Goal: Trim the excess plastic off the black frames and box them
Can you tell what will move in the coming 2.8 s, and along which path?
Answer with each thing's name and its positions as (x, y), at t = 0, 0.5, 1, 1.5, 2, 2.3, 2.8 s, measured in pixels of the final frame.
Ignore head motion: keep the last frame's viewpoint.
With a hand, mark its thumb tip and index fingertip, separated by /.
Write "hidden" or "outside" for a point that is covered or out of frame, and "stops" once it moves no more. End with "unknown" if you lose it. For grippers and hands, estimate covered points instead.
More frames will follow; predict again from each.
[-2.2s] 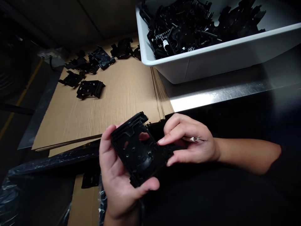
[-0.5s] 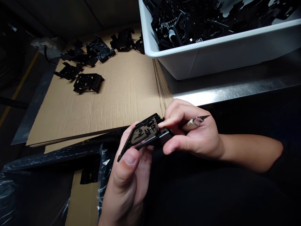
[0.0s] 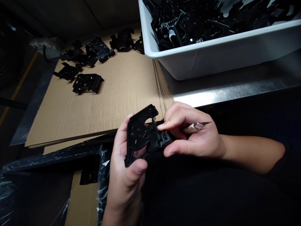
black plastic frame: (145, 134) (141, 142) (140, 145) (123, 138) (116, 136) (117, 137) (109, 149)
metal craft knife: (194, 127) (198, 135) (198, 134) (192, 127) (191, 125) (190, 127) (180, 155)
left hand: (141, 157)/(131, 118) (163, 168)/(105, 135) (162, 183)/(126, 150) (152, 161)/(82, 127) (155, 162)/(69, 129) (151, 160)/(67, 133) (125, 176)/(68, 145)
right hand: (161, 164)/(162, 136) (170, 162)/(167, 143) (169, 164)/(164, 140) (160, 159)/(158, 134) (156, 155)/(156, 133) (156, 157)/(154, 134) (147, 164)/(140, 155)

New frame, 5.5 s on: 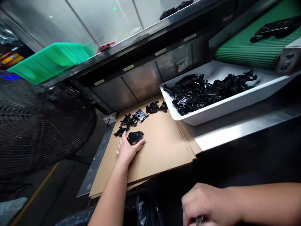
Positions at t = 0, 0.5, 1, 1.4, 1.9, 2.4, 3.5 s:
black plastic frame: (135, 137) (192, 165) (213, 157) (191, 156) (178, 159) (179, 170) (181, 175)
metal craft knife: (199, 220) (207, 150) (218, 142) (209, 148) (209, 164) hidden hidden
left hand: (136, 136)/(127, 131) (173, 181)/(168, 155) unknown
right hand: outside (202, 168)/(187, 145) (208, 152)/(195, 140) (204, 166)/(194, 146) (210, 180)/(183, 158) (195, 176)/(197, 170) (196, 177)/(203, 176)

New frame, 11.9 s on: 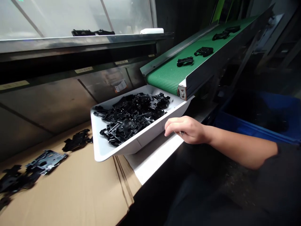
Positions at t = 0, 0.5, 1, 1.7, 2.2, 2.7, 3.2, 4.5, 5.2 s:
metal craft knife: (179, 132) (193, 170) (191, 177) (188, 185) (185, 188) (185, 190) (185, 191) (185, 190) (187, 192)
right hand: (176, 131)/(167, 139) (191, 169)/(183, 182) (187, 177)/(181, 191) (188, 185)/(183, 197) (188, 187)/(182, 198) (187, 190)/(181, 200) (187, 191)/(181, 202) (188, 190)/(183, 199) (190, 190)/(183, 198)

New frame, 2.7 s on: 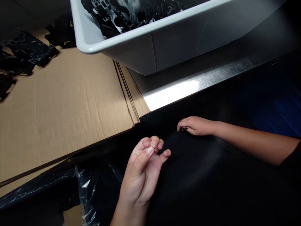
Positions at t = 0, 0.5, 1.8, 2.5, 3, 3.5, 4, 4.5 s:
metal craft knife: (184, 128) (184, 129) (183, 128) (185, 130) (184, 129) (184, 128) (193, 127) (189, 127)
left hand: (154, 145)/(148, 148) (159, 152)/(150, 158) (151, 126)/(150, 127) (152, 121)/(149, 120) (146, 122)/(143, 123) unknown
right hand: (187, 129)/(178, 133) (186, 129)/(178, 134) (186, 129)/(179, 133) (188, 130)/(179, 132) (187, 130)/(179, 132) (186, 129)/(180, 132) (170, 133)/(165, 132) (169, 133)/(165, 134)

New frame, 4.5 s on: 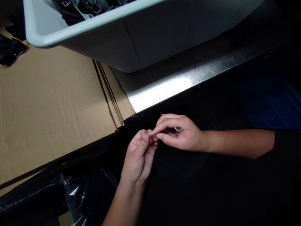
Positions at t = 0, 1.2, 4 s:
metal craft knife: (178, 129) (190, 137) hidden
left hand: (149, 134)/(149, 140) (155, 137)/(152, 135) unknown
right hand: (156, 137)/(152, 138) (173, 142)/(169, 143) unknown

